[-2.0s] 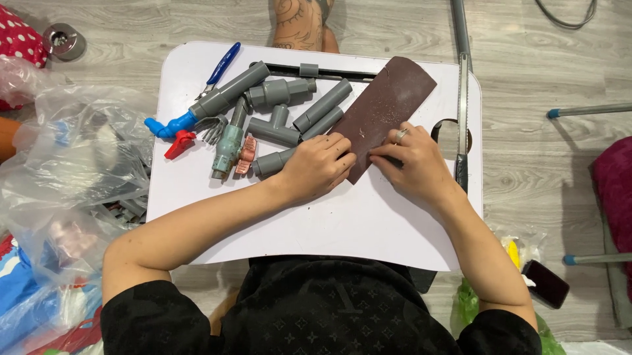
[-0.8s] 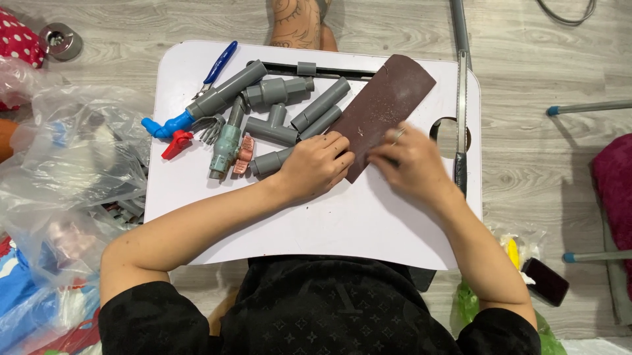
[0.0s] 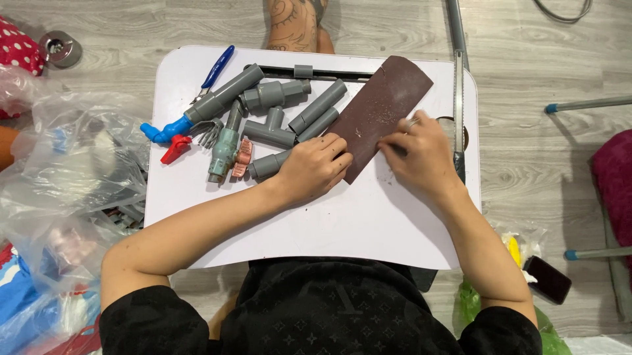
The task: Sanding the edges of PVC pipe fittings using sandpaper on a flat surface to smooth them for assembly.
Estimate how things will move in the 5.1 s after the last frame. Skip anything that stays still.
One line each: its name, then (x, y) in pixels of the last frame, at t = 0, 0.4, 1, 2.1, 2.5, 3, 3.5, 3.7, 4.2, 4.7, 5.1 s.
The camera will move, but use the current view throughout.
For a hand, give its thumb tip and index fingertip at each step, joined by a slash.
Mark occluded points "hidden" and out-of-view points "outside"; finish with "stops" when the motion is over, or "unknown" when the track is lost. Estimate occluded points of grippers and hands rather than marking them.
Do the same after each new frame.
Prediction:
short gray PVC pipe with angled cut: (398, 150) (390, 156) (387, 157) (396, 146) (384, 155) (393, 147) (374, 165) (396, 141) (377, 160) (400, 141) (399, 139)
right hand: (378, 146)/(382, 146) (371, 153)/(374, 153) (370, 153)/(374, 154) (377, 145)/(381, 146) (367, 151)/(371, 151) (374, 145)/(377, 145) (360, 156)/(364, 155) (373, 141)/(376, 139) (364, 157)/(367, 153) (378, 138)/(382, 137) (380, 136)/(382, 136)

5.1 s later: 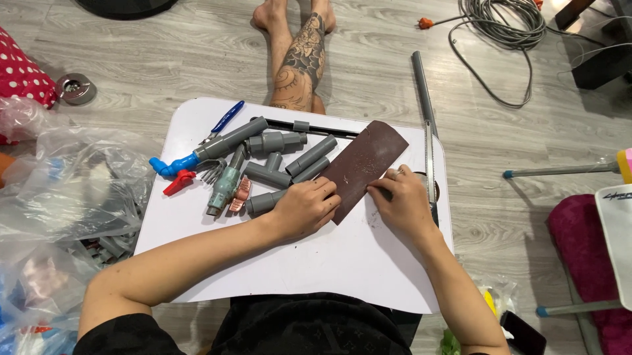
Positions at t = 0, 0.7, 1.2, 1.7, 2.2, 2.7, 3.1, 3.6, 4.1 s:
short gray PVC pipe with angled cut: (384, 193) (380, 196) (371, 208) (381, 201) (393, 200) (386, 197) (386, 198) (355, 215) (357, 216)
left hand: (337, 203)/(331, 204) (336, 206)/(329, 205) (338, 209)/(332, 208) (338, 210)/(333, 209) (336, 210)/(333, 209) (338, 210)/(335, 207) (339, 211)/(336, 207) (351, 218)/(345, 204) (346, 209)/(341, 209)
right hand: (368, 190)/(370, 190) (364, 192)/(368, 192) (358, 202)/(362, 202) (366, 197)/(369, 198) (379, 188)/(376, 184) (374, 194)/(384, 186) (374, 196)/(383, 189) (363, 212)/(360, 214) (357, 211)/(358, 221)

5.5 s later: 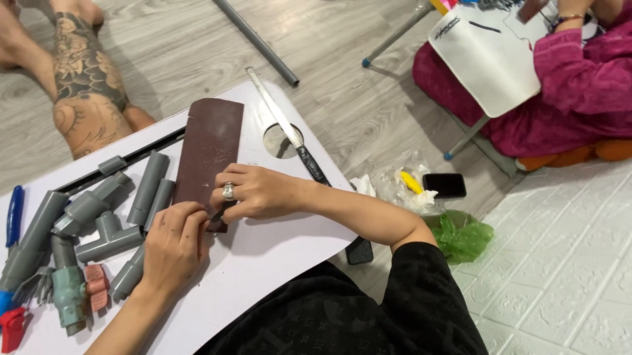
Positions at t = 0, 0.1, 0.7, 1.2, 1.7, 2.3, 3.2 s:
right hand: (220, 213)/(230, 217) (220, 212)/(230, 218) (226, 216)/(228, 220) (217, 217)/(230, 218) (219, 212)/(227, 217) (222, 214)/(224, 218) (222, 218)/(210, 216)

